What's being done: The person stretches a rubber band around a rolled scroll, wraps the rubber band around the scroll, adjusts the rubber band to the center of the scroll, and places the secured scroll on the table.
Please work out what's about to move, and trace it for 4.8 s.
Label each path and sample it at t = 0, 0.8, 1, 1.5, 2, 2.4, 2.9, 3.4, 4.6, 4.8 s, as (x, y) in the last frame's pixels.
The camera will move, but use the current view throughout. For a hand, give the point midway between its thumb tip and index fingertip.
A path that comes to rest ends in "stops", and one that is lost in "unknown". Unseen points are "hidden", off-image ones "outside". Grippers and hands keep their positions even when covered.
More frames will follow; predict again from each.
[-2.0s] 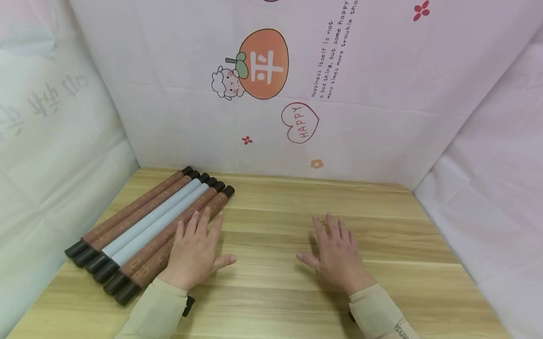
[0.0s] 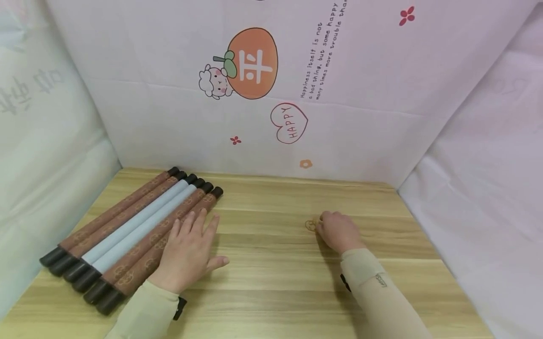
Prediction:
yellow rubber band: (320, 224) (318, 223) (318, 222) (325, 219) (319, 215) (300, 217) (270, 232) (260, 242) stops
left hand: (227, 236) (230, 239) (230, 240) (232, 241) (240, 242) (252, 243) (268, 240) (269, 242) (262, 238) (263, 238)
right hand: (326, 224) (322, 226) (322, 223) (327, 218) (320, 215) (301, 218) (275, 233) (267, 241) (268, 248) (268, 247)

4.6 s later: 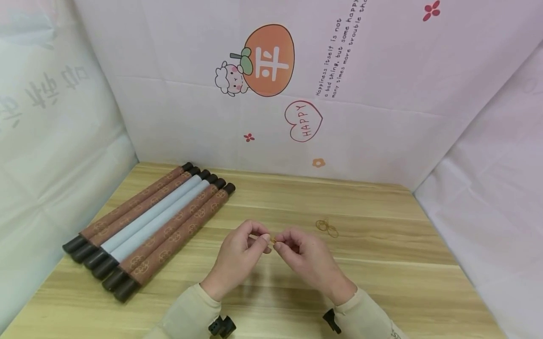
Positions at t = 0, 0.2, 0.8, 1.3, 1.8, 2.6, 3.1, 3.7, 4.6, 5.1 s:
left hand: (274, 236) (276, 236) (282, 241) (282, 246) (274, 235) (280, 239) (275, 238) (267, 230) (272, 235) (281, 243)
right hand: (281, 246) (281, 245) (281, 247) (285, 242) (285, 243) (293, 236) (287, 247) (288, 244) (285, 244) (283, 254)

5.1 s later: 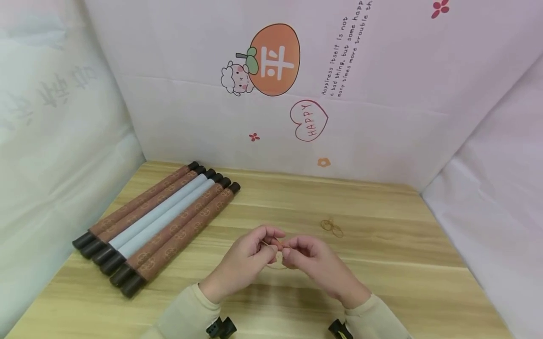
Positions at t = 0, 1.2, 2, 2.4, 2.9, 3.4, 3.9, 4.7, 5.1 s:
yellow rubber band: (275, 251) (286, 253) (292, 247) (298, 248) stops
left hand: (286, 242) (290, 247) (288, 245) (251, 223) (216, 217) (211, 218) (209, 218) (211, 222) (215, 223)
right hand: (287, 253) (297, 243) (298, 237) (300, 239) (302, 242) (304, 245) (304, 246) (301, 243) (301, 243)

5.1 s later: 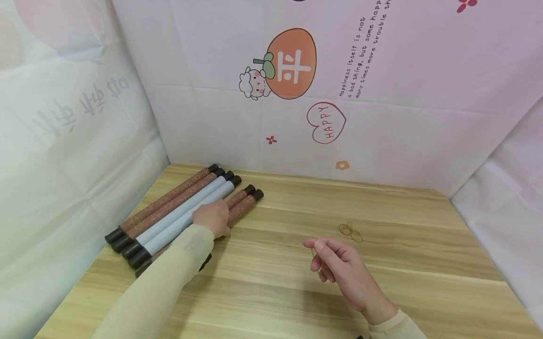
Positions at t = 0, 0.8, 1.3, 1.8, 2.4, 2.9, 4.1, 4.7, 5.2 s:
pair of brown patterned scrolls: (206, 228) (210, 231) (212, 232) (212, 232) (212, 230) (214, 232) (227, 243) (236, 247) (242, 250)
yellow rubber band: (313, 253) (314, 254) (312, 254) (311, 254) (312, 255) (320, 261) (330, 253) (326, 249) (324, 251)
left hand: (232, 224) (236, 228) (238, 224) (239, 225) (238, 229) (245, 223) (258, 243) (266, 248) (268, 252)
right hand: (316, 246) (316, 247) (315, 250) (313, 249) (315, 250) (318, 244) (327, 240) (324, 246) (322, 251)

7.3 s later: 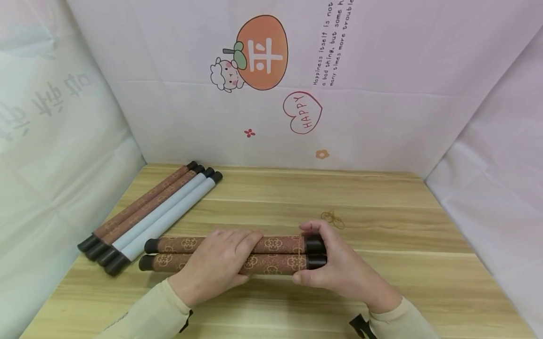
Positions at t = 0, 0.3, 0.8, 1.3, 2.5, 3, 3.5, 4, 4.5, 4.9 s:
pair of brown patterned scrolls: (231, 253) (233, 253) (232, 253) (231, 252) (233, 259) (231, 259) (225, 258) (222, 258) (223, 252) (221, 249)
yellow rubber band: (300, 253) (293, 253) (290, 250) (287, 244) (289, 241) (288, 248) (286, 248) (288, 252) (284, 250) (286, 248)
left hand: (261, 257) (261, 256) (260, 253) (263, 248) (265, 249) (261, 256) (270, 243) (271, 241) (267, 233) (265, 230)
right hand: (301, 252) (305, 245) (309, 243) (306, 250) (296, 262) (301, 280) (302, 288) (308, 294) stops

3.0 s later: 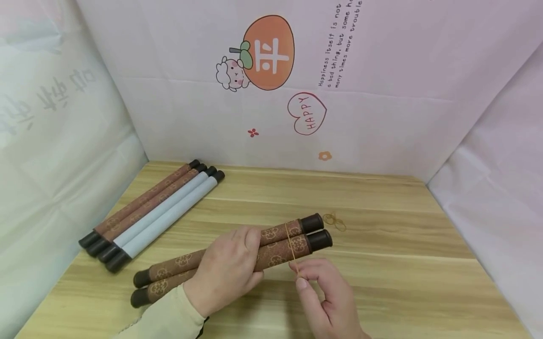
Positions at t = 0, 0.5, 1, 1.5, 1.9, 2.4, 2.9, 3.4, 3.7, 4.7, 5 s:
pair of brown patterned scrolls: (233, 259) (228, 258) (225, 257) (226, 251) (224, 248) (230, 252) (231, 254) (232, 253) (235, 253) stops
yellow rubber band: (292, 249) (290, 249) (292, 253) (289, 251) (290, 249) (294, 257) (294, 251) (295, 260) (296, 261) (299, 265) (302, 273)
left hand: (264, 257) (273, 243) (275, 242) (271, 234) (268, 231) (274, 237) (278, 240) (276, 240) (274, 238) (273, 249) (274, 247)
right hand: (305, 281) (306, 289) (312, 295) (307, 294) (309, 295) (314, 302) (305, 274) (318, 303) unknown

